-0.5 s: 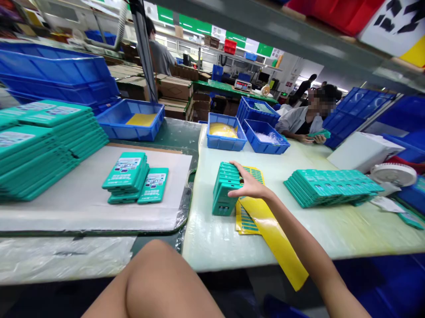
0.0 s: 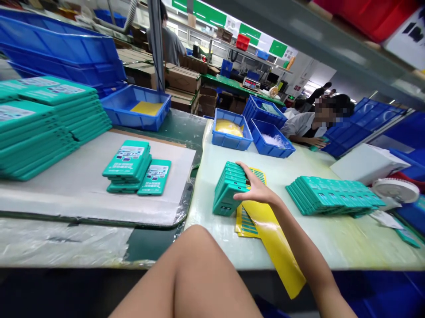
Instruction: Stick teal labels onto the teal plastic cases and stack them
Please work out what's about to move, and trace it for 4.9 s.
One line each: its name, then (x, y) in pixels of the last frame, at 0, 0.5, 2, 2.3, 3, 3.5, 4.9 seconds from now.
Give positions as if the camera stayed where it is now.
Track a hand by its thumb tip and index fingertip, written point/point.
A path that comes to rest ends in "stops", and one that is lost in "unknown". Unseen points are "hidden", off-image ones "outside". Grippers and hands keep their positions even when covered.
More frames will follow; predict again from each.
yellow label backing sheet: (277, 243) (277, 243) (267, 227) (271, 239) (271, 239) (271, 239) (265, 241)
small teal label: hidden hidden (252, 184) (257, 182) (231, 186) (231, 188) (234, 192)
right hand: (231, 198)/(235, 161) (229, 204)/(233, 163) (257, 186)/(258, 185) (261, 184)/(263, 184) (233, 183)/(241, 177) (233, 185)/(239, 179) (246, 198)/(247, 198)

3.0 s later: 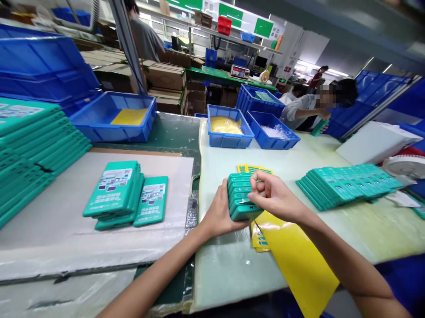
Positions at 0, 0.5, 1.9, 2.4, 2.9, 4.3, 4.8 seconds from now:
small teal label: hidden hidden (258, 195) (265, 187) (248, 209) stops
right hand: (248, 200)/(255, 191) (247, 201)/(253, 193) (258, 203)/(259, 203) (269, 189)/(273, 186) (254, 206)/(261, 200) (253, 208)/(259, 200) (251, 206)/(266, 201)

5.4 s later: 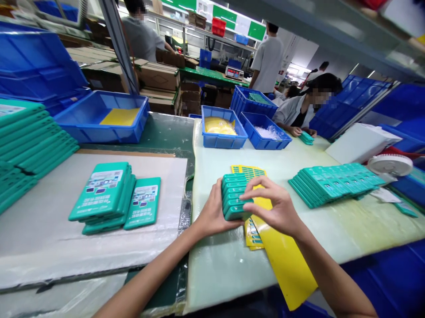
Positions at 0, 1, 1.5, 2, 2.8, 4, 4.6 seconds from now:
right hand: (240, 203)/(238, 198) (237, 190)/(239, 193) (237, 191)/(239, 194) (236, 183)/(237, 186) (239, 177)/(241, 183) (232, 165)/(234, 169) (240, 137)/(240, 142)

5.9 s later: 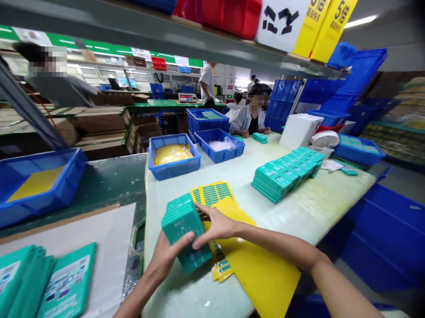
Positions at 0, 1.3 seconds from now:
bunch of teal plastic cases: (186, 231) (261, 192)
left hand: (194, 230)/(184, 211) (251, 198)/(251, 199)
right hand: (192, 254)/(183, 213) (268, 227)/(268, 226)

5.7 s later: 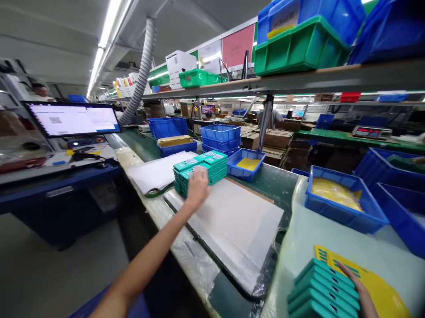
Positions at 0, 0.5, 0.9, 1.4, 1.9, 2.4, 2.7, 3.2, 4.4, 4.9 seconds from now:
yellow label backing sheet: (372, 287) (372, 287) (372, 287) (372, 287) outside outside outside stops
bunch of teal plastic cases: hidden (328, 295) (330, 295) (332, 284) (328, 280) (329, 280) (329, 279) (326, 279) (332, 283) (331, 283)
single teal plastic case: (198, 171) (240, 192) (331, 256) (330, 249) (330, 247) (330, 246) (330, 246) (329, 244) (331, 248) (329, 249)
small teal label: hidden hidden hidden hidden hidden hidden (369, 289) (377, 286) (330, 242) (328, 246)
left hand: (220, 185)/(213, 179) (238, 190)/(238, 182) (323, 229)/(335, 249) outside/(309, 239) (335, 315)/(309, 241) (336, 313)/(310, 241) (336, 312)/(310, 240) (336, 307)/(309, 239) outside/(310, 240) outside/(310, 240)

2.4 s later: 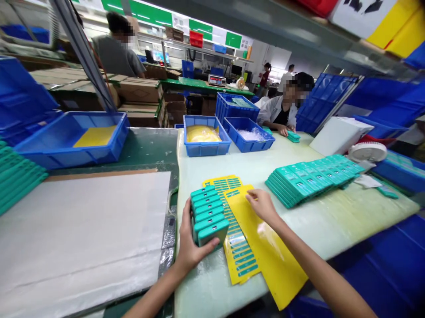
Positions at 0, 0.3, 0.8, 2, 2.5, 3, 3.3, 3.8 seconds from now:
small teal label: hidden (231, 193) (233, 189) (199, 191) (200, 195) (220, 182) (206, 184) (200, 199)
left hand: (217, 236)/(190, 198) (217, 234)/(190, 198) (217, 230)/(190, 196) (222, 242)/(189, 198) stops
right hand: (248, 197)/(248, 198) (232, 194)/(233, 194) (232, 192)/(233, 191) (199, 181)/(207, 188) (200, 185)/(205, 191) (217, 174)/(220, 173) (210, 181)/(213, 182) (205, 195)/(203, 201)

